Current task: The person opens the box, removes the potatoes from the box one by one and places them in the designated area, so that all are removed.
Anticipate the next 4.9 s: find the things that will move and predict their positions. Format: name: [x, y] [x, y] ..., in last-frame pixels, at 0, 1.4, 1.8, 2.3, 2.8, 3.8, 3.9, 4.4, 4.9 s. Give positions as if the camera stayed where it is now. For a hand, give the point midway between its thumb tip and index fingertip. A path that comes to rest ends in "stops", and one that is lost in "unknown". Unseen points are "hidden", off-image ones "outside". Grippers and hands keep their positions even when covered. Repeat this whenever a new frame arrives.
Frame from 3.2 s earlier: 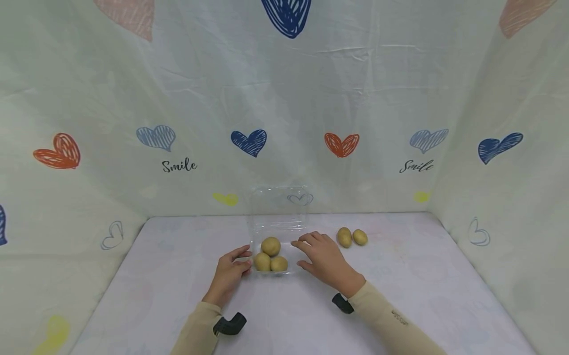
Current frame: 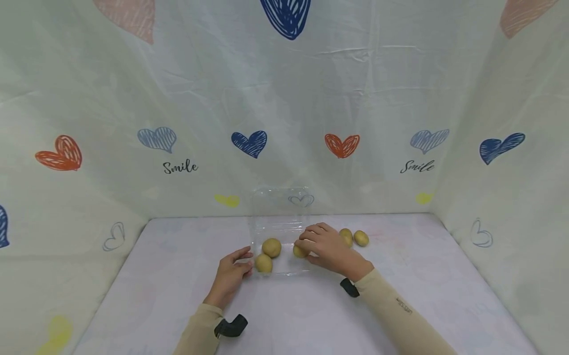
oval yellow potato: [300, 250] [347, 253] [346, 253] [346, 253] [347, 253] hidden hidden [350, 253] [350, 253]
right hand: [300, 254] [345, 256] [345, 256] [345, 256] [348, 255] [326, 246] [320, 246] [294, 247] [276, 252]

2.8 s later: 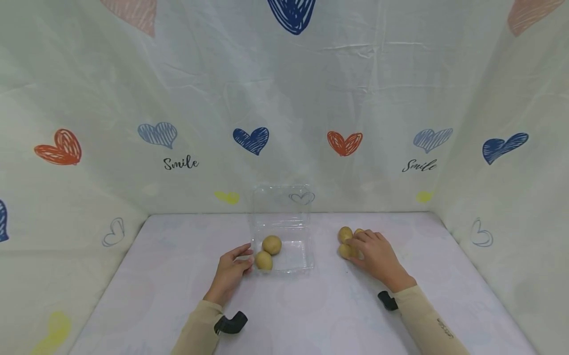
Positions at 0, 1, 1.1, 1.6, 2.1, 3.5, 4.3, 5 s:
round yellow potato: [272, 245] [272, 245] [272, 245] [272, 245] [272, 245] [274, 247] [279, 253] [295, 246]
right hand: [349, 253] [327, 244] [320, 244] [294, 246] [277, 250] [273, 249] [275, 253] [291, 249]

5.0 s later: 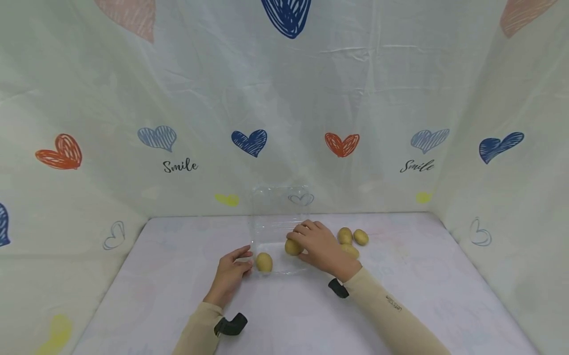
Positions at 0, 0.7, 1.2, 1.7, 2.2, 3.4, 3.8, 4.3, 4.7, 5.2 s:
round yellow potato: [294, 247] [325, 243] [347, 248] [364, 252] [371, 254] [369, 252] stops
right hand: [290, 250] [323, 248] [345, 251] [363, 254] [371, 259] [369, 255] [368, 254] [367, 252] [352, 250] [306, 254]

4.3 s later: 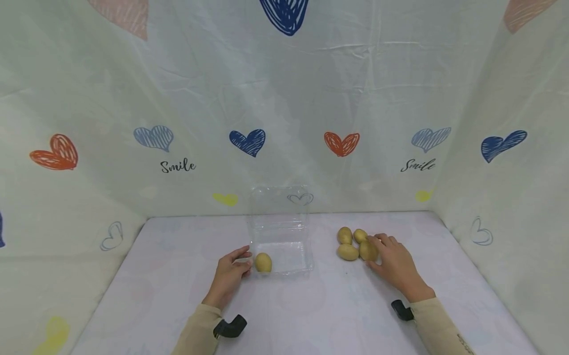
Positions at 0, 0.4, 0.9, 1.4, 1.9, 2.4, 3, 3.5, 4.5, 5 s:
yellow potato: [263, 262] [263, 262] [263, 262] [263, 262] [263, 262] [263, 262] [263, 263] [266, 262] [287, 248] [312, 241]
right hand: [367, 252] [352, 250] [305, 255] [275, 257] [265, 260] [260, 262] [258, 266] [261, 266] [282, 254] [307, 247]

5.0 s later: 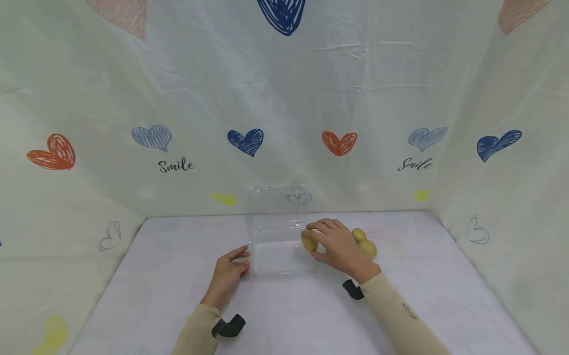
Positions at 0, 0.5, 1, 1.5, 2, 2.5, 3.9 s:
yellow potato: [310, 241] [344, 237] [363, 238] [375, 234] [382, 232] [380, 235] [374, 237]
right hand: [305, 246] [339, 243] [359, 243] [372, 240] [379, 237] stops

